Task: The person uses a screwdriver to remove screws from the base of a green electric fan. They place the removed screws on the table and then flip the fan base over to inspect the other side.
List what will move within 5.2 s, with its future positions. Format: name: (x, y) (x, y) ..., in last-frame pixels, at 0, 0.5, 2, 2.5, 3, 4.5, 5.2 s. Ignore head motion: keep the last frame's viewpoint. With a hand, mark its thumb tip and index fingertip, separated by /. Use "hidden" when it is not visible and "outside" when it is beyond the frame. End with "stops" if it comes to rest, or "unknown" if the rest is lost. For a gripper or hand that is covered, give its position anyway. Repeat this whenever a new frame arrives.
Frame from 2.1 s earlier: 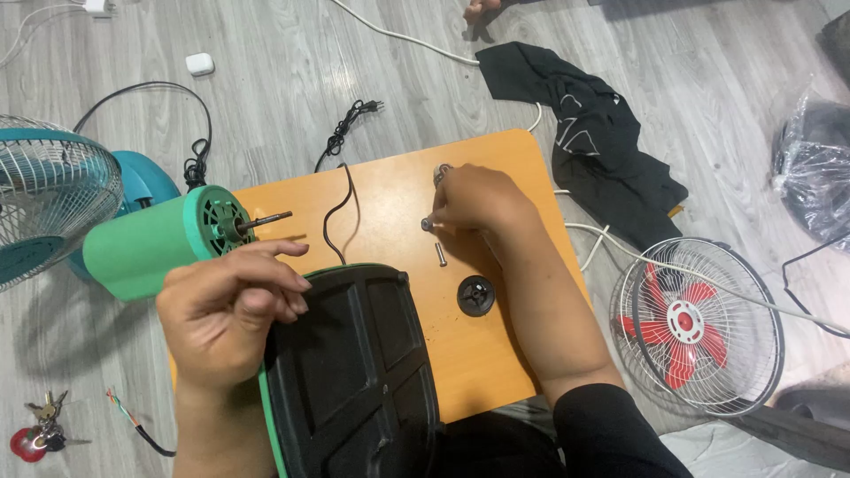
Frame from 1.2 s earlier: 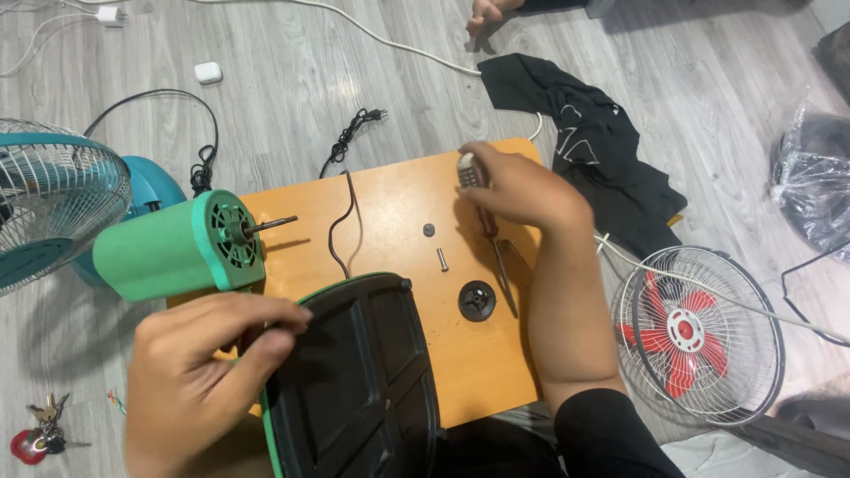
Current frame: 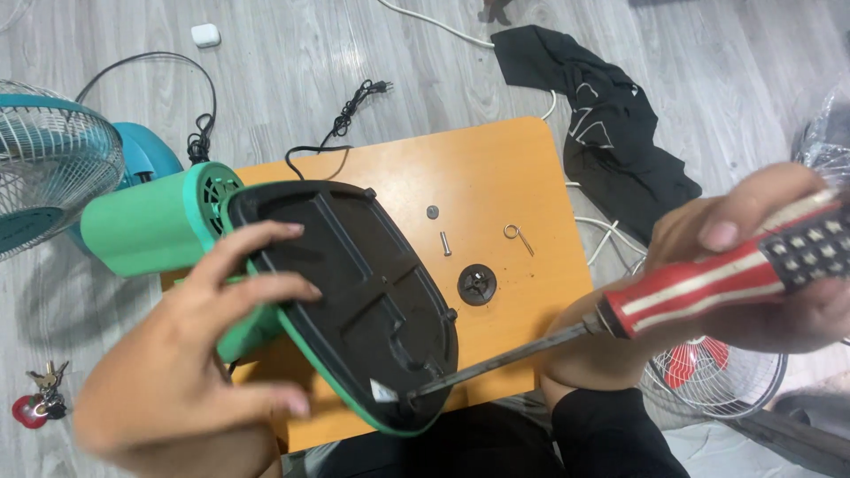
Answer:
flag-pattern screwdriver: (637, 308) (638, 263) (602, 314) (600, 335) (599, 337) (574, 319) (558, 207)
green fan base with black underside: (348, 303) (364, 306) (330, 311) (328, 314) (330, 314) (335, 294) (338, 300)
left hand: (315, 417)/(312, 302) (399, 435)/(393, 377) (300, 433)/(298, 396) (312, 434)/(300, 391) (306, 427)/(299, 380) (342, 433)/(330, 360) (353, 460)/(331, 375)
right hand: (819, 281)/(723, 229) (799, 198)/(812, 123) (761, 277)/(785, 190) (786, 327)/(808, 208) (781, 332)/(807, 207) (702, 370)/(690, 252) (650, 162)/(654, 128)

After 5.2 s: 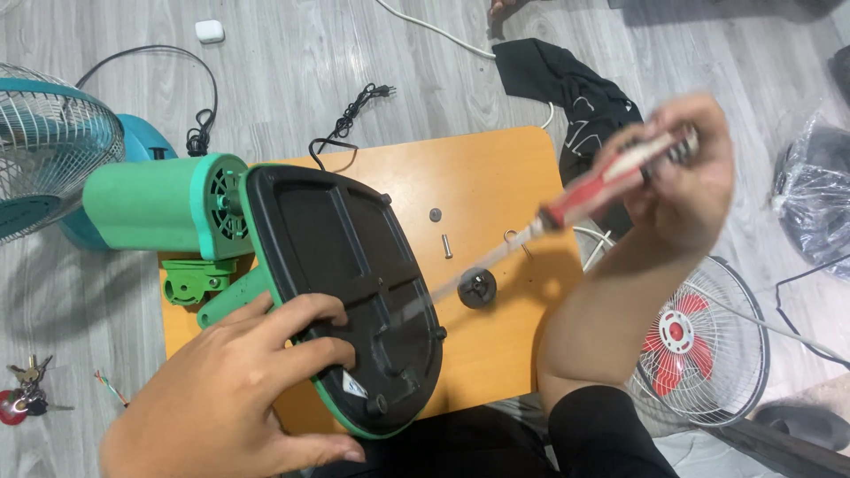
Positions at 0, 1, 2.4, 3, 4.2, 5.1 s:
flag-pattern screwdriver: (564, 210) (531, 130) (542, 166) (528, 191) (542, 216) (532, 265)
green fan base with black underside: (345, 295) (351, 334) (367, 355) (370, 355) (367, 355) (362, 352)
small silver screw: hidden hidden (370, 234) (370, 234) (362, 243) (342, 239)
left hand: (357, 455)/(337, 369) (260, 244)/(292, 246) (318, 301)/(319, 234) (314, 327)/(330, 238) (307, 336)/(334, 239) (316, 344)/(330, 232)
right hand: (654, 170)/(658, 138) (589, 88)/(613, 73) (630, 129)/(660, 100) (610, 167)/(651, 129) (660, 194)/(693, 160) (718, 378)/(641, 237)

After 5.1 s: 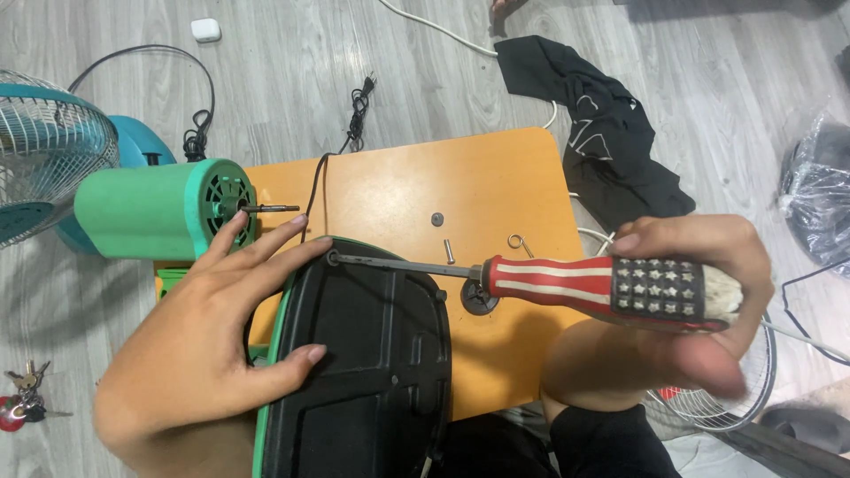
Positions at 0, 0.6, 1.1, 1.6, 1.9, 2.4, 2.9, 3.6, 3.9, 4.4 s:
flag-pattern screwdriver: (531, 280) (529, 286) (529, 301) (531, 256) (529, 265) (515, 244) (531, 284) (514, 291) (518, 254) (521, 228)
small silver screw: (332, 258) (331, 267) (329, 267) (327, 272) (329, 263) (327, 268) (337, 279) (327, 268) (328, 273) (322, 278)
left hand: (309, 361)/(323, 244) (312, 370)/(326, 252) (310, 370)/(322, 248) (311, 374)/(321, 251) (315, 363)/(314, 231) (313, 356)/(307, 234) (319, 364)/(326, 246) (312, 363)/(316, 247) stops
right hand: (728, 407)/(644, 251) (637, 345)/(674, 360) (642, 371)/(697, 375) (721, 318)/(658, 209) (632, 306)/(621, 311) (637, 248)/(642, 218) (692, 327)/(751, 295) (647, 386)/(644, 378) (623, 264)/(670, 251) (711, 288)/(666, 129)

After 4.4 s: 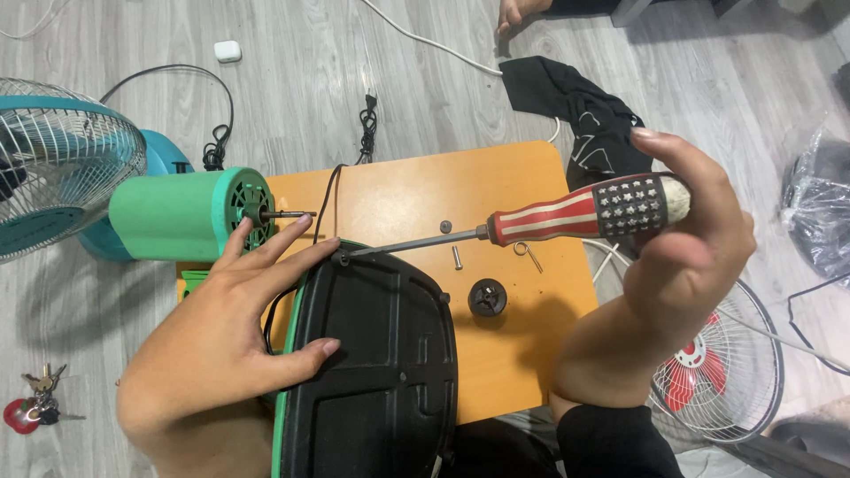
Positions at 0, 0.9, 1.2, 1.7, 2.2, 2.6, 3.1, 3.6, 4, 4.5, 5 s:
flag-pattern screwdriver: (521, 224) (521, 239) (509, 262) (500, 250) (514, 231) (513, 223) (518, 217) (527, 260) (581, 312) (573, 304) (549, 221)
green fan base with black underside: (367, 368) (369, 367) (367, 361) (364, 346) stops
small silver screw: (344, 258) (343, 256) (341, 241) (326, 225) (332, 232) (330, 234) (331, 237) stops
left hand: (327, 355)/(331, 247) (325, 349)/(330, 244) (319, 320)/(329, 230) (305, 296)/(310, 212) (310, 290)/(312, 222) (307, 291)/(316, 229) (306, 300)/(316, 232) (312, 294)/(322, 234) (310, 296)/(332, 229) (307, 292)/(328, 238) (305, 296)/(323, 241)
right hand: (691, 271)/(651, 135) (613, 248)/(686, 183) (598, 318)/(635, 265) (600, 289)/(602, 302) (574, 266)/(663, 215) (583, 240)/(622, 194) (612, 235)/(690, 184) (694, 346)/(648, 270) (838, 364)/(744, 340) (584, 350)/(614, 306) (734, 232)/(730, 176)

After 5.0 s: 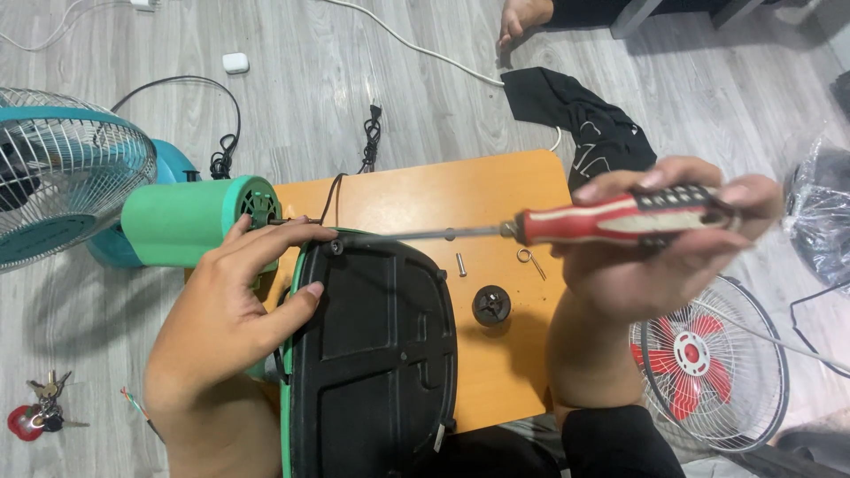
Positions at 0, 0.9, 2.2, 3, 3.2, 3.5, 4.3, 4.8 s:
flag-pattern screwdriver: (547, 226) (525, 229) (522, 225) (517, 260) (516, 254) (515, 230) (518, 269) (513, 233)
right hand: (725, 235)/(721, 181) (668, 244)/(677, 194) (653, 246)/(654, 134) (618, 290)/(632, 293) (601, 306)/(656, 320) (672, 248)/(734, 171) (753, 314)/(715, 285) (591, 255)/(628, 221)

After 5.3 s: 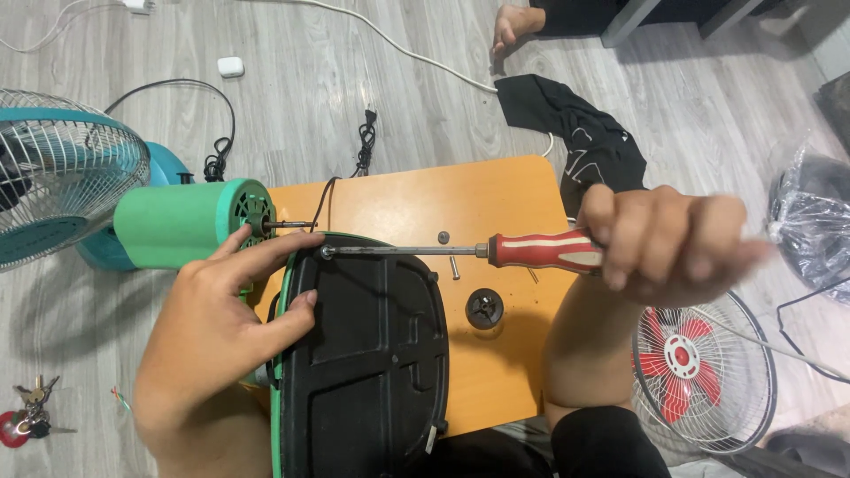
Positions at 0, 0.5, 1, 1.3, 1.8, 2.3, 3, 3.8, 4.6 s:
flag-pattern screwdriver: (515, 251) (508, 263) (510, 258) (512, 231) (516, 230) (512, 270) (515, 269) (530, 232) (528, 258)
left hand: (301, 304)/(313, 239) (304, 304)/(313, 231) (304, 299)/(313, 227) (306, 307)/(316, 228) (306, 306)/(316, 232) (307, 308)/(317, 227) (306, 306)/(319, 230) (317, 313)/(326, 243) (316, 310)/(323, 238)
right hand: (771, 240)/(699, 272) (585, 292)/(664, 276) (601, 275)/(655, 240) (632, 255)/(677, 244) (654, 240)/(653, 174) (655, 325)/(685, 302) (631, 326)/(698, 316) (662, 257)/(681, 187) (654, 298)/(725, 241)

